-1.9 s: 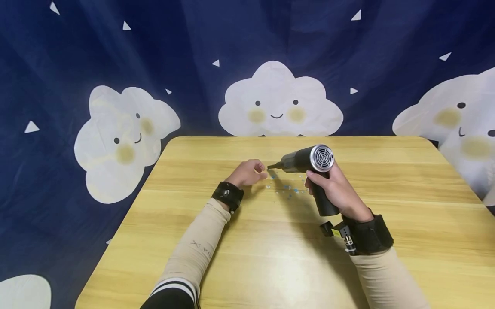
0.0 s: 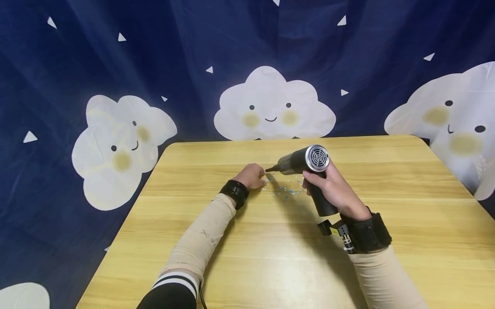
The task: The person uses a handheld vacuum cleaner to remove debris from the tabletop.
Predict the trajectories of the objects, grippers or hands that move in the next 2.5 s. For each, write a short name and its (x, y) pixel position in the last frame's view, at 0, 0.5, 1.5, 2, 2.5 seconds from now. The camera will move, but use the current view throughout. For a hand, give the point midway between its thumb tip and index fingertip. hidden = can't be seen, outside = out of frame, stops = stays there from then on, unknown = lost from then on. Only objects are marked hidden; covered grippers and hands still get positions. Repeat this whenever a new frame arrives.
black handheld vacuum cleaner: (307, 164) (306, 165) (300, 171) (306, 175) (318, 180)
left hand: (264, 181) (263, 189) (265, 197) (262, 196) (259, 195)
right hand: (303, 166) (302, 166) (295, 173) (306, 178) (323, 190)

